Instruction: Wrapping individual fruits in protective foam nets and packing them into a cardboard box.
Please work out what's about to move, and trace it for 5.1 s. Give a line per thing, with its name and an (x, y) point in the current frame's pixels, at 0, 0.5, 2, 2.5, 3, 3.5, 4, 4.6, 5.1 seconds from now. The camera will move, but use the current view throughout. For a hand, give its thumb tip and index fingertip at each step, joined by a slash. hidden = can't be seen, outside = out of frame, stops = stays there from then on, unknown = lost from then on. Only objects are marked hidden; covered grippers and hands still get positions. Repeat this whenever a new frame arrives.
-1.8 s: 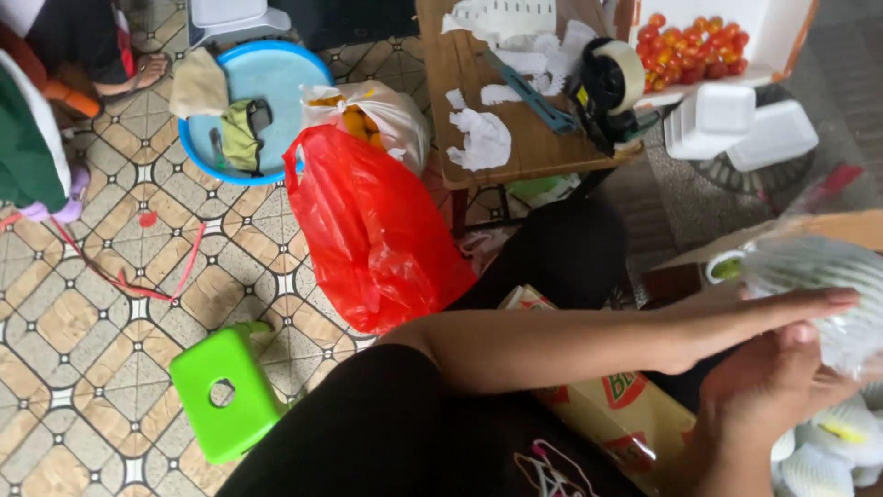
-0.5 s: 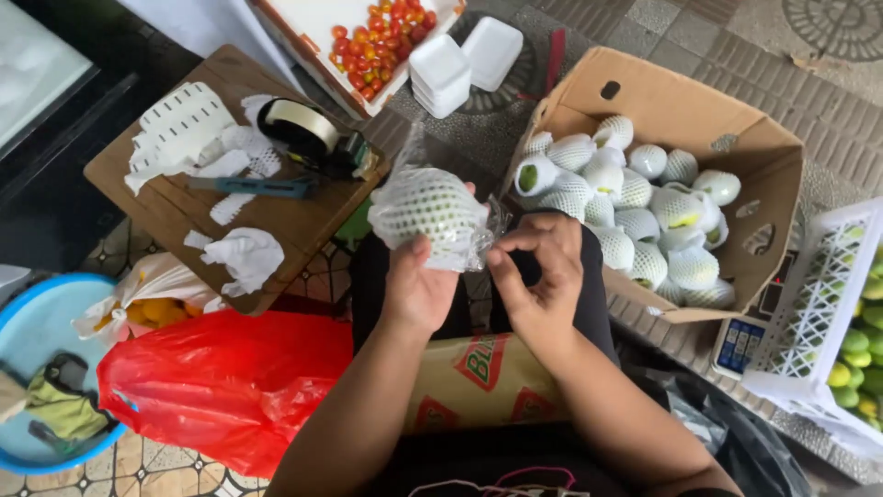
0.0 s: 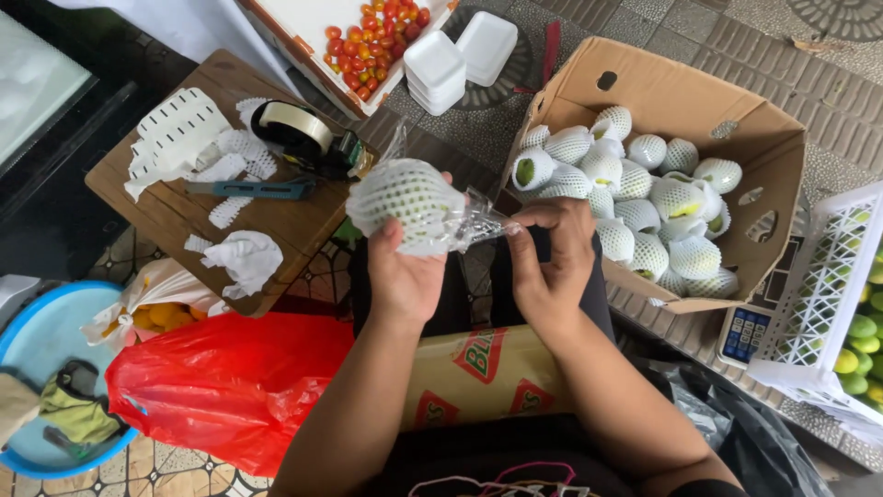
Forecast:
green fruit in white foam net and cling film: (406, 206) (402, 205) (414, 212) (407, 211) (428, 208) (424, 207) (408, 202) (447, 216) (442, 211)
left hand: (391, 223)/(399, 169) (376, 214)/(392, 174) (406, 207)/(417, 185) (400, 206)/(412, 185) (436, 224)/(416, 192) (405, 200)/(430, 189) (391, 204)/(410, 182) (424, 206)/(453, 200) (440, 215)/(446, 189)
right hand: (516, 223)/(518, 225) (505, 234)/(498, 243) (503, 253)/(534, 208) (507, 246)/(524, 233) (530, 234)/(543, 232) (512, 224)/(515, 227) (539, 229)/(543, 191) (498, 227)/(498, 239) (504, 216)/(492, 220)

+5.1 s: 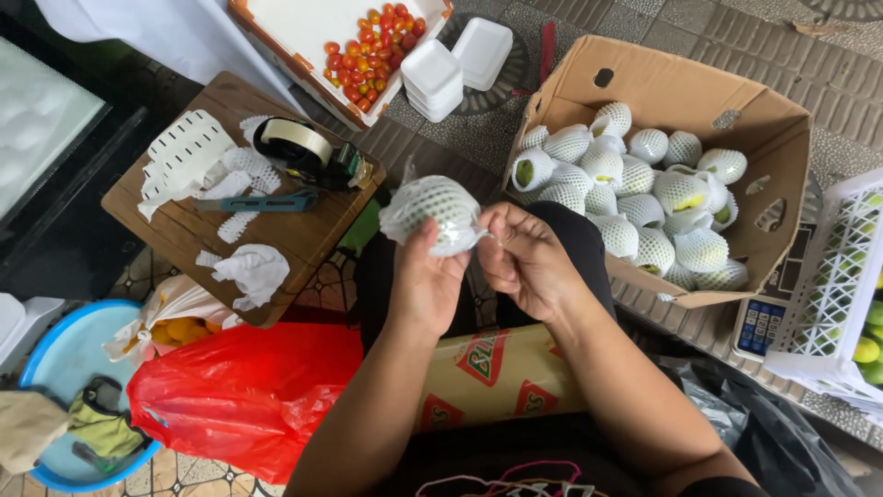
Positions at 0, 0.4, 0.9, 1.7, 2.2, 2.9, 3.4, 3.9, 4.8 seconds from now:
green fruit in white foam net and cling film: (435, 214) (442, 220) (451, 235) (425, 220) (424, 225) (445, 231) (470, 232) (447, 220) (449, 231)
left hand: (432, 218)/(438, 193) (415, 206)/(456, 214) (494, 270)/(437, 194) (408, 234)/(429, 196) (427, 257)/(433, 180) (402, 238)/(463, 219) (433, 212)/(490, 235) (454, 216)/(427, 194) (441, 207)/(469, 224)
right hand: (496, 216)/(485, 220) (473, 237)/(476, 230) (498, 220)/(498, 222) (473, 225)/(469, 232) (481, 225)/(483, 255) (477, 241)/(501, 222) (493, 223)/(497, 202) (470, 198)/(480, 185) (330, 147)/(354, 146)

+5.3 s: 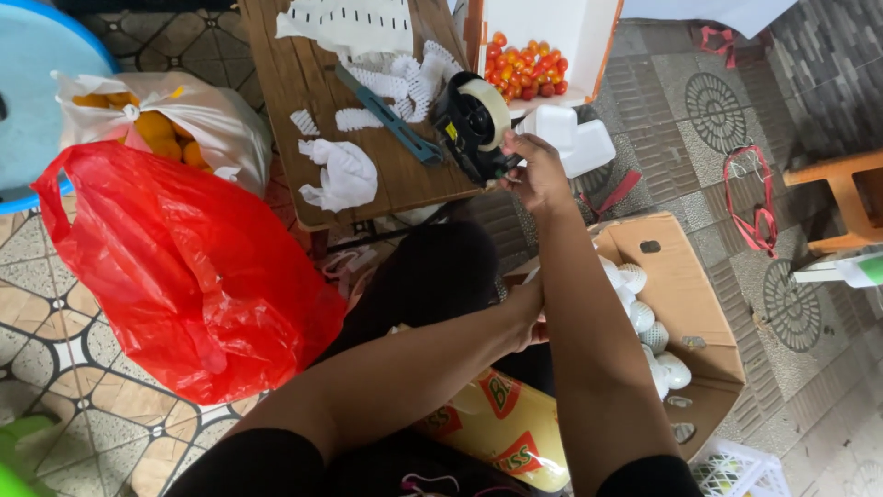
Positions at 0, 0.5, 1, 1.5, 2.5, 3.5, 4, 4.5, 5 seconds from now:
green fruit in white foam net and cling film: (533, 280) (536, 277) (536, 276) (572, 272) (622, 347) (611, 355) (617, 347) (626, 360) (620, 335)
left hand: (556, 261)/(555, 291) (556, 267)/(536, 286) (555, 266)/(535, 285) (581, 261)/(553, 259) (637, 350)/(616, 319) (626, 332)/(616, 319) (646, 399)/(624, 321) (625, 391)/(631, 330) (593, 366)/(615, 289)
right hand: (501, 131)/(507, 149) (513, 160)/(520, 172) (513, 174)/(511, 180) (637, 216)/(625, 211) (638, 369)/(641, 308) (622, 360)/(627, 332) (624, 362)/(631, 322) (632, 374)/(659, 311) (682, 357)/(667, 327)

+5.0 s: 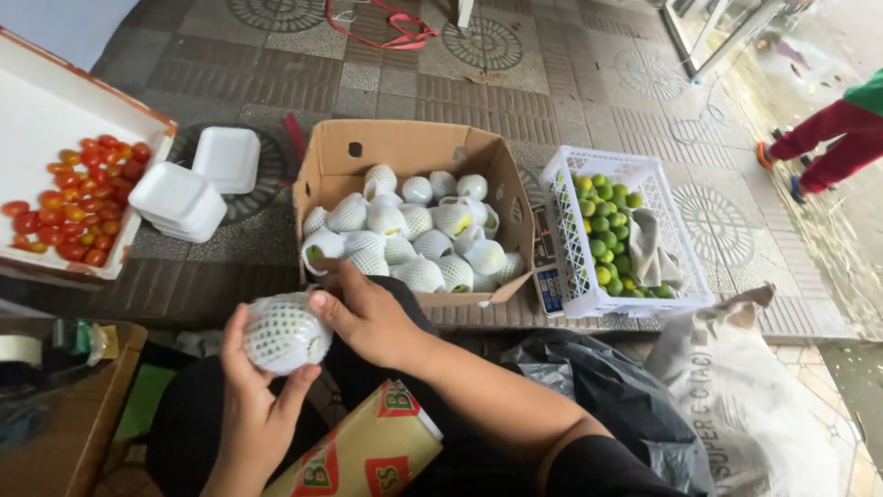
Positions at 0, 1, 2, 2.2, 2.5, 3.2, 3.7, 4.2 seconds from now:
green fruit in white foam net and cling film: (286, 333) (274, 368) (211, 373) (219, 377) (185, 382) (249, 374) (220, 379) (237, 381)
left hand: (309, 371)/(243, 309) (224, 351)/(291, 326) (206, 391)/(164, 340) (217, 391)/(179, 339) (170, 397)/(143, 351) (289, 393)/(210, 350) (223, 400)/(176, 347) (226, 410)/(194, 344)
right hand: (315, 297)/(314, 268) (316, 401)/(279, 315) (356, 281)/(356, 293) (304, 364)/(305, 331) (387, 279)/(392, 286) (311, 325)/(320, 285) (322, 341)/(325, 315) (371, 309)/(369, 314)

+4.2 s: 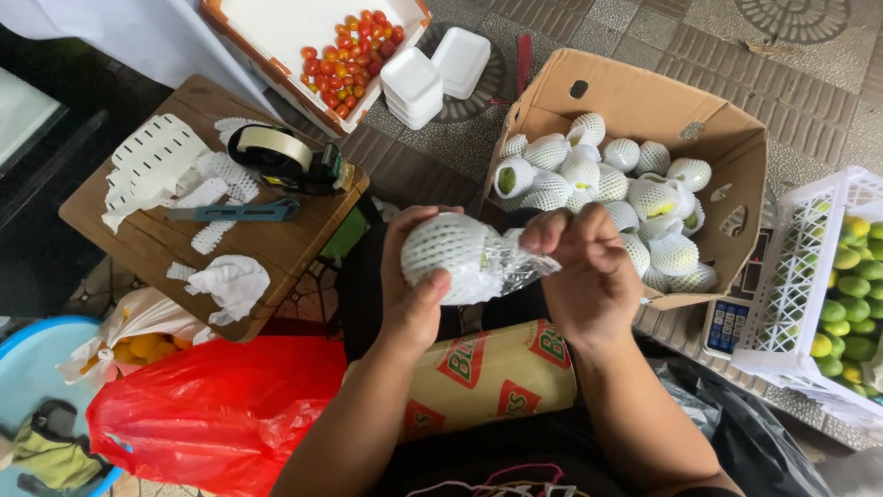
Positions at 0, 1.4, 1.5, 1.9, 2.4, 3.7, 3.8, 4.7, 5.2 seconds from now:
green fruit in white foam net and cling film: (455, 258) (470, 262) (469, 264) (496, 271) (494, 276) (481, 266) (484, 264) (505, 255) (498, 266)
left hand: (448, 277)/(434, 212) (443, 221)/(472, 209) (444, 218)/(469, 200) (470, 260)/(487, 245) (466, 246)/(467, 246) (456, 221)/(464, 241) (454, 223)/(463, 245) (479, 250)/(465, 258) (468, 247)/(457, 258)
right hand: (593, 253)/(584, 257) (486, 266)/(501, 211) (445, 325)/(471, 224) (500, 314)/(507, 237) (530, 235)/(468, 256) (457, 320)/(487, 233) (463, 318)/(494, 232) (528, 275)/(515, 207) (499, 313)/(520, 219)

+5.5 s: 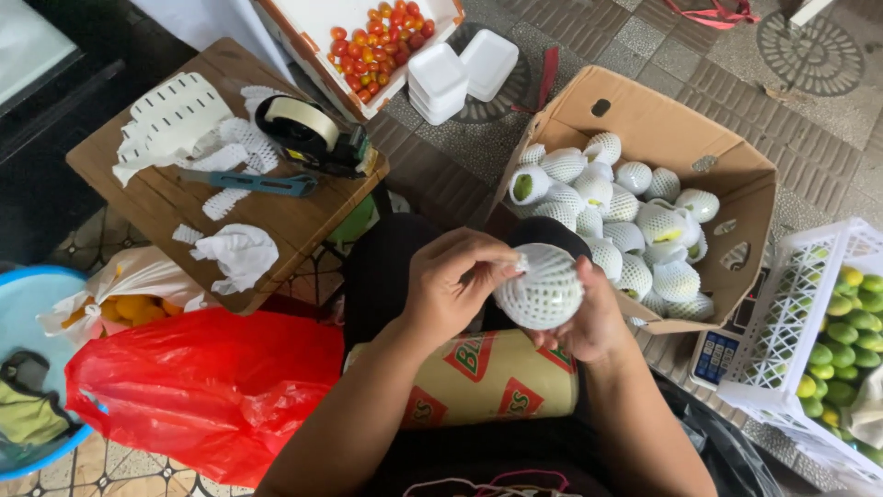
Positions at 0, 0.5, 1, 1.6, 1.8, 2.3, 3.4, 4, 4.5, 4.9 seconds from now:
green fruit in white foam net and cling film: (538, 286) (554, 282) (558, 285) (531, 260) (477, 230) (468, 291) (473, 275) (469, 272) (455, 240) (482, 239)
left hand: (523, 257)/(523, 257) (520, 273)/(530, 278) (547, 277)/(546, 282) (503, 259)/(523, 210) (447, 221)/(485, 212) (415, 267)/(475, 262) (432, 258)/(492, 240) (429, 258)/(494, 239) (420, 240)/(461, 197) (470, 244)/(478, 199)
right hand: (594, 263)/(520, 287) (582, 247)/(528, 276) (593, 252)/(534, 284) (584, 214)/(529, 210) (533, 164)/(480, 156) (332, 126)/(347, 127) (350, 134)/(362, 145) (360, 147)/(371, 157) (431, 144)/(427, 136) (542, 221)/(530, 214)

